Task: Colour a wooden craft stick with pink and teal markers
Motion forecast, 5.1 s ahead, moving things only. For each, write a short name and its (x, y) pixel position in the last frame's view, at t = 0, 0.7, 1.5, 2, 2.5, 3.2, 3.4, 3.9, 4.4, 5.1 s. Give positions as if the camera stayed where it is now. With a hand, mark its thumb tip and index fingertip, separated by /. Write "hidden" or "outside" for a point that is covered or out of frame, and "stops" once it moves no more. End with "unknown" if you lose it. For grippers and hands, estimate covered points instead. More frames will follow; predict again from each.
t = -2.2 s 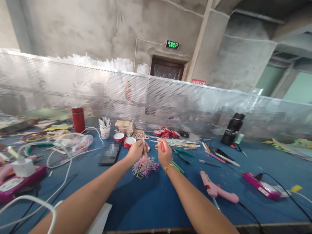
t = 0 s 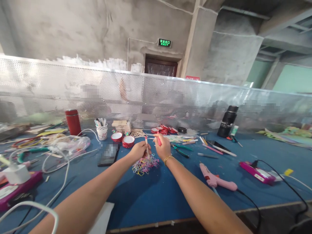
pink marker: (158, 140) (158, 141) (158, 140) (156, 144) stops
right hand: (156, 138)/(153, 136) (155, 139)/(152, 137) (155, 137)/(153, 136) (152, 142)/(152, 143) stops

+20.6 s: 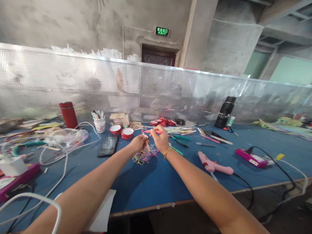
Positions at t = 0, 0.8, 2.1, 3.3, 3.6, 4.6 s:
left hand: (147, 137)/(149, 142) (147, 137)/(149, 142) (150, 140)/(149, 142) (140, 130)/(141, 134) (135, 120)/(136, 123) (131, 128)/(130, 126)
right hand: (152, 129)/(153, 133) (152, 129)/(153, 133) (147, 134)/(148, 129) (149, 132)/(152, 128) stops

